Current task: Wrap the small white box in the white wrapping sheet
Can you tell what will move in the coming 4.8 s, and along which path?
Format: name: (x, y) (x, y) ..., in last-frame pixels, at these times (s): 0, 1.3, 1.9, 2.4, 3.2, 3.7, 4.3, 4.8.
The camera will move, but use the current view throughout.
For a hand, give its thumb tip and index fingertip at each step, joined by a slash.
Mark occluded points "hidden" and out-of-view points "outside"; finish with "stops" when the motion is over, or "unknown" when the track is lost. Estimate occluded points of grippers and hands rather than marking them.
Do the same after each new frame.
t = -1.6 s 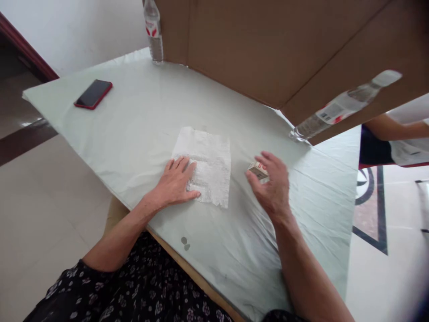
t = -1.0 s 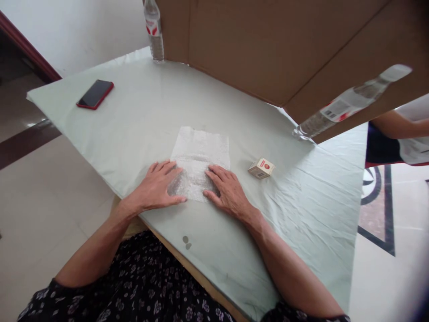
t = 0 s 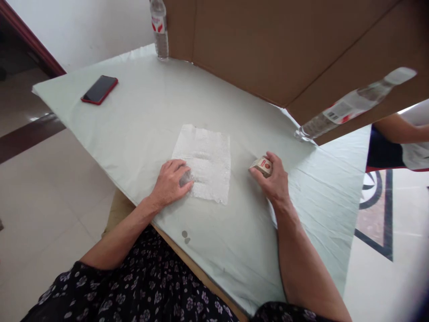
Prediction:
small white box with red print: (262, 167) (201, 163) (202, 165) (202, 165) (203, 164) (202, 168) (197, 168) hidden
white bubble wrap sheet: (202, 163) (202, 163) (201, 163) (202, 153) (204, 151) (204, 155) (204, 153) (202, 152)
left hand: (189, 180)/(190, 170) (187, 180)/(190, 159) (177, 197)/(188, 183) (190, 172)/(191, 173) (201, 161)/(195, 163) (200, 163)/(195, 166) (191, 167)/(193, 156) (176, 163)/(171, 154)
right hand: (250, 168)/(262, 152) (203, 171)/(201, 154) (206, 172)/(205, 151) (215, 168)/(212, 152) (210, 162)/(214, 165) (211, 163)/(214, 166) (203, 173)/(198, 172) (199, 174)/(193, 166)

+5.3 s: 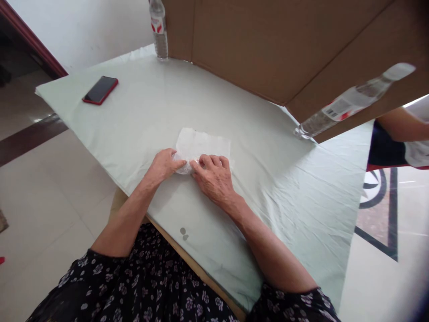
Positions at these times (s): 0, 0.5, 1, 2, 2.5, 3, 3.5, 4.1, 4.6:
white bubble wrap sheet: (201, 149) (205, 148) (210, 149) (210, 156) (210, 154) (207, 151) (204, 148) (203, 152) (204, 153)
left hand: (185, 161)/(180, 159) (188, 158)/(183, 159) (194, 160)/(198, 160) (199, 167)/(202, 167) (199, 167)/(203, 168) (200, 167)/(204, 168) (202, 167)/(203, 153) (202, 167)/(208, 157) (201, 167)/(209, 162)
right hand: (198, 170)/(192, 165) (198, 170)/(192, 164) (200, 175)/(198, 172) (217, 165)/(228, 153) (216, 165)/(227, 144) (207, 160)/(217, 144) (209, 171)/(205, 147) (211, 155)/(208, 141) (214, 150)/(215, 147)

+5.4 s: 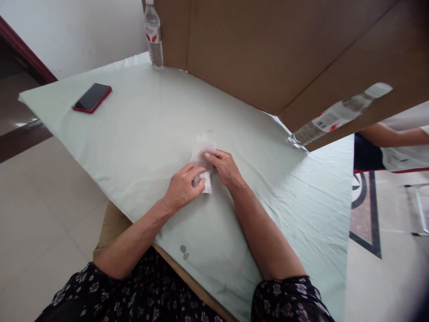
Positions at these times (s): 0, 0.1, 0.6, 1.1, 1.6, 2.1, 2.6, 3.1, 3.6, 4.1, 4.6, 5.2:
small white box with red print: (202, 182) (203, 182) (202, 185) (201, 188) (202, 193) stops
white bubble wrap sheet: (203, 162) (203, 166) (203, 180) (201, 187) stops
left hand: (200, 179)/(206, 171) (200, 179)/(204, 171) (198, 179)/(198, 165) (192, 190)/(199, 176) (200, 186)/(198, 184) (202, 195)/(208, 174) (201, 195)/(198, 161) (200, 194)/(198, 182) (196, 199)/(202, 187) (198, 198)/(203, 189) (199, 197)/(201, 187) (200, 196)/(197, 162)
right hand: (203, 154)/(203, 159) (203, 156)/(202, 161) (206, 180)/(198, 177) (204, 191)/(197, 177) (207, 182)/(200, 182) (202, 188)/(205, 168) (215, 182)/(214, 186) (214, 180)/(207, 182) (211, 182)/(202, 186) (216, 174)/(210, 178) (207, 174)/(209, 179) (208, 183)/(202, 182)

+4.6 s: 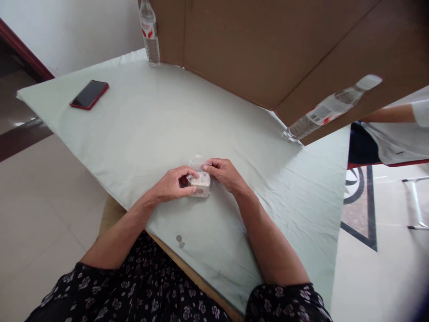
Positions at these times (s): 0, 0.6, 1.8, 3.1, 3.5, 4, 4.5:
small white box with red print: (200, 185) (199, 184) (195, 184) (192, 179) (194, 178) (195, 171) (195, 171)
left hand: (195, 189)/(197, 179) (196, 188)/(192, 155) (194, 180)/(191, 154) (190, 170)/(195, 169) (189, 170)/(194, 169) (187, 169)/(188, 156) (187, 179)/(188, 153)
right hand: (202, 166)/(205, 172) (203, 174)/(198, 174) (198, 164)/(199, 168) (198, 180)/(193, 180) (193, 189)/(194, 158) (193, 181)/(198, 156) (194, 181)/(199, 155)

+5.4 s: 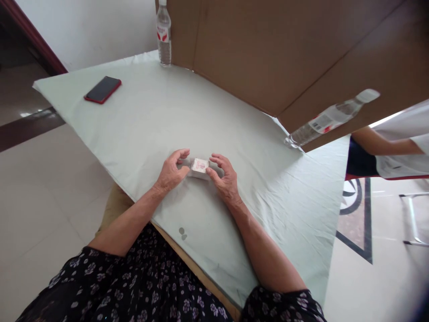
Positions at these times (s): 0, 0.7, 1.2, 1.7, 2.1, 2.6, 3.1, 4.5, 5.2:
small white box with red print: (199, 168) (199, 167) (202, 171) (198, 178) (199, 174) (203, 170) (203, 167) (204, 158) (206, 159)
white bubble wrap sheet: (199, 168) (199, 167) (203, 165) (204, 160) (203, 160) (206, 156) (207, 152) (201, 148) (200, 162)
left hand: (186, 168)/(190, 151) (195, 171)/(196, 152) (202, 178)/(198, 152) (201, 168)/(200, 155) (198, 153)/(200, 151) (193, 149)/(194, 148) (200, 157)/(193, 154) (190, 151)/(196, 144) (194, 179)/(200, 149)
right hand: (207, 168)/(208, 159) (202, 158)/(198, 162) (209, 144)/(206, 147) (215, 112)/(213, 119) (206, 149)/(210, 151) (216, 148)/(217, 153) (217, 144)/(218, 149) (216, 164)/(210, 158) (207, 166)/(205, 150)

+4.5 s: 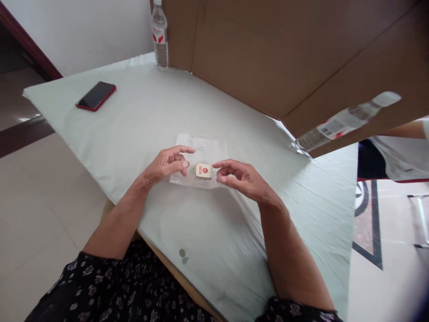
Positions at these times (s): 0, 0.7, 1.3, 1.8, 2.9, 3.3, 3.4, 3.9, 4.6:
small white box with red print: (204, 171) (206, 171) (259, 179) (259, 179) (259, 179) (259, 179) (259, 179) (259, 179) (205, 171)
white bubble wrap sheet: (200, 162) (199, 174) stops
left hand: (188, 165)/(195, 155) (193, 193)/(200, 159) (193, 195)/(200, 162) (190, 194)/(198, 164) (186, 193)/(191, 180) (187, 195)/(195, 181) (193, 195)/(201, 185) (195, 196)/(196, 186) (189, 190)/(187, 160)
right hand: (217, 178)/(211, 170) (208, 177)/(205, 160) (224, 182)/(225, 165) (210, 205)/(210, 173) (210, 204)/(210, 174) (210, 204)/(210, 174) (210, 204)/(210, 174) (232, 184)/(232, 162) (207, 179)/(204, 161)

